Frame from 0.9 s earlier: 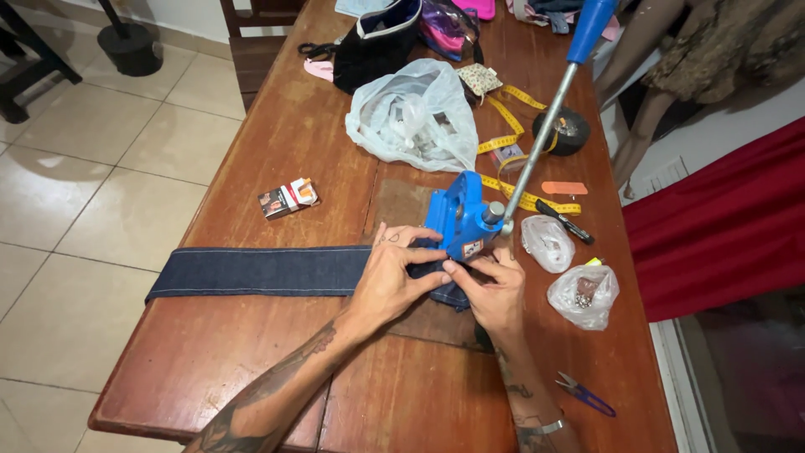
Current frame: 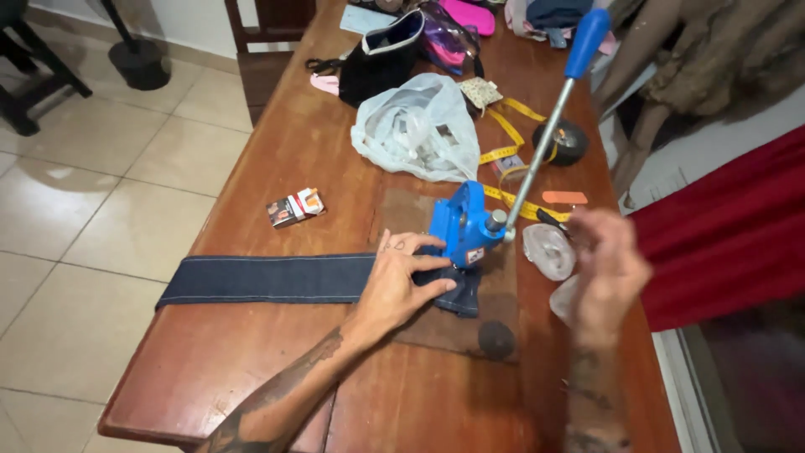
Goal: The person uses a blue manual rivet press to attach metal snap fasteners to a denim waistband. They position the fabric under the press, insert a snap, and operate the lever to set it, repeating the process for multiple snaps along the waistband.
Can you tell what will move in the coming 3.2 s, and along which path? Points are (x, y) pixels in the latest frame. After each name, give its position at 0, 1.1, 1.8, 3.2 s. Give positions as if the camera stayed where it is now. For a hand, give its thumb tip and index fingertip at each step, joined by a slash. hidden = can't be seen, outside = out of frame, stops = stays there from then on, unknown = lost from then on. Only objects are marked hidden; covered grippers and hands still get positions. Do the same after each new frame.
dark denim waistband: (314, 278) (312, 276) (309, 283) (301, 288)
blue-handled rivet press lever: (557, 111) (587, 158) (577, 225) (556, 307)
left hand: (451, 283)/(450, 264) (453, 279)/(451, 263) (441, 280)/(444, 247) (429, 258)/(421, 264)
right hand: (600, 225)/(574, 210) (667, 101)/(692, 72) (699, 214)/(673, 189) (618, 376)/(570, 355)

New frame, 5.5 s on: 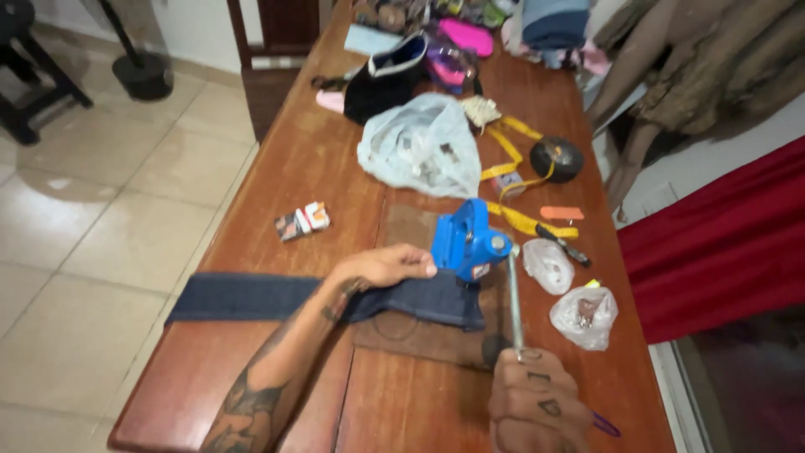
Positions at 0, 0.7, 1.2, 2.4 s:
blue-handled rivet press lever: (518, 342) (557, 147) (546, 142) (546, 142)
left hand: (437, 268)/(424, 281) (433, 271)/(418, 281) (440, 290)/(428, 291) (442, 287)/(435, 291)
right hand: (500, 391)/(512, 425) (635, 45)/(572, 54) (469, 291)/(473, 272) (475, 287)/(476, 272)

